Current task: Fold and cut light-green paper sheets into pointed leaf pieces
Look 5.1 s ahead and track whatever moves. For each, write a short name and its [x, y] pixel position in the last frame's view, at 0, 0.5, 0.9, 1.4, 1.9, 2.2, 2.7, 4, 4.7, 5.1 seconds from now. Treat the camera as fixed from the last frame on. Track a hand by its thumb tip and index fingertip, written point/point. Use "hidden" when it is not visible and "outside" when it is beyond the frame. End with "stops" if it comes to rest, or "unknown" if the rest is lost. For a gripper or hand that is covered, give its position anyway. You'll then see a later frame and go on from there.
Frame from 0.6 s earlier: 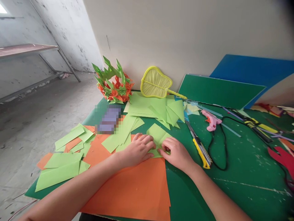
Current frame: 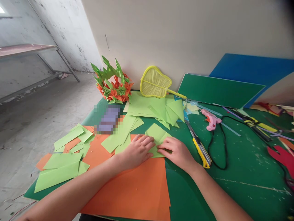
left hand: [153, 154]/[156, 146] [153, 155]/[156, 148] [151, 158]/[151, 157] [153, 155]/[156, 149] [148, 159]/[159, 148] [152, 158]/[159, 148] [146, 152]/[157, 147] [153, 155]/[156, 148] [153, 155]/[155, 150] [152, 152]/[155, 150]
right hand: [159, 150]/[158, 150] [160, 150]/[158, 152] [160, 150]/[158, 151] [160, 150]/[158, 152] [160, 150]/[160, 153] [160, 150]/[159, 153] [160, 150]/[159, 153] [160, 149]/[161, 154] [157, 154]/[158, 156] [156, 158]/[154, 158]

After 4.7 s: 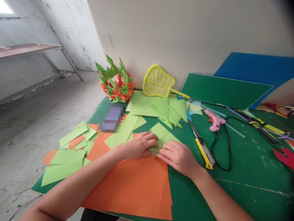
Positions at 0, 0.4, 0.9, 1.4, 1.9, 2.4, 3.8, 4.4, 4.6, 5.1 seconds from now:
light-green creased paper sheet: [160, 140] [161, 140] [161, 140] [161, 140] [161, 140] [162, 143] [159, 159] stops
left hand: [155, 154]/[157, 149] [154, 151]/[158, 149] [154, 155]/[158, 149] [154, 153]/[157, 149] [152, 153]/[158, 151] [150, 151]/[159, 152] [153, 152]/[154, 144] [154, 153]/[158, 142] stops
right hand: [160, 153]/[160, 155] [159, 157]/[157, 156] [158, 159]/[154, 156] [158, 160]/[155, 158] [161, 158]/[165, 164] [171, 149]/[175, 156] [163, 151]/[158, 142] [162, 149]/[157, 148] stops

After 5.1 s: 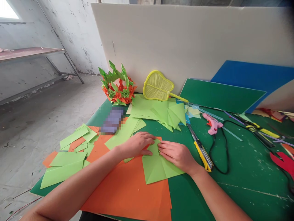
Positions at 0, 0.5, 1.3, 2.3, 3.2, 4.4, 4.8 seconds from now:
right hand: [162, 152]/[157, 150] [164, 152]/[159, 144] [171, 141]/[166, 140] [168, 148]/[163, 149] [168, 148]/[164, 149] [168, 148]/[164, 151] [166, 148]/[165, 150]

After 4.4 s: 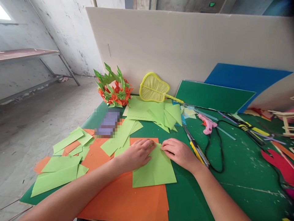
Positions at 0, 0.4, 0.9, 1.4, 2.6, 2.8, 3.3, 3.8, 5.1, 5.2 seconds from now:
left hand: [151, 157]/[157, 147] [150, 156]/[158, 147] [151, 156]/[157, 146] [151, 157]/[153, 143] [151, 157]/[156, 145] [150, 156]/[158, 148] [149, 156]/[153, 143] [152, 158]/[155, 149] [145, 144]/[148, 138] [145, 143]/[146, 137]
right hand: [165, 149]/[161, 152] [163, 149]/[162, 152] [160, 148]/[152, 141] [162, 147]/[155, 144] [163, 146]/[162, 142] [161, 148]/[160, 140] [163, 146]/[158, 141] [160, 153]/[159, 153] [164, 151]/[155, 148] [164, 151]/[154, 147]

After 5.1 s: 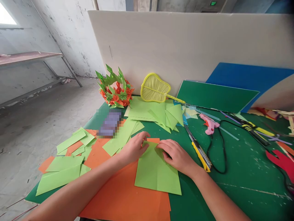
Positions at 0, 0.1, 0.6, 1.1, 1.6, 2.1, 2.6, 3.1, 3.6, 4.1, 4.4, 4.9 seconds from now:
left hand: [147, 145]/[149, 139] [146, 144]/[147, 138] [146, 146]/[147, 141] [146, 147]/[149, 150] [145, 148]/[146, 153] [144, 148]/[145, 154] [144, 149]/[146, 155] [145, 149]/[147, 155] [143, 151]/[145, 157] [144, 155]/[144, 157] [144, 154]/[137, 158] [148, 151]/[147, 150]
right hand: [166, 151]/[157, 148] [166, 151]/[156, 147] [165, 152]/[153, 147] [166, 152]/[154, 144] [166, 152]/[153, 145] [165, 152]/[152, 145] [165, 151]/[153, 145] [166, 152]/[153, 146] [165, 151]/[155, 143] [165, 151]/[155, 145] [165, 151]/[154, 145] [166, 151]/[156, 142]

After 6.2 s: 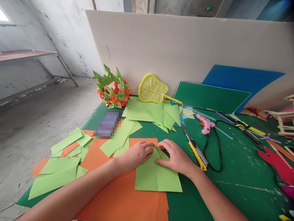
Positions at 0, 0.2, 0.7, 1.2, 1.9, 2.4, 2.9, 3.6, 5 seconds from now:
left hand: [151, 156]/[153, 155] [150, 156]/[154, 152] [154, 153]/[152, 154] [154, 153]/[152, 154] [153, 153]/[156, 149] [153, 152]/[157, 150] [153, 152]/[157, 148] [152, 152]/[156, 147] [150, 152]/[152, 146]
right hand: [159, 156]/[159, 150] [165, 148]/[162, 147] [162, 152]/[158, 146] stops

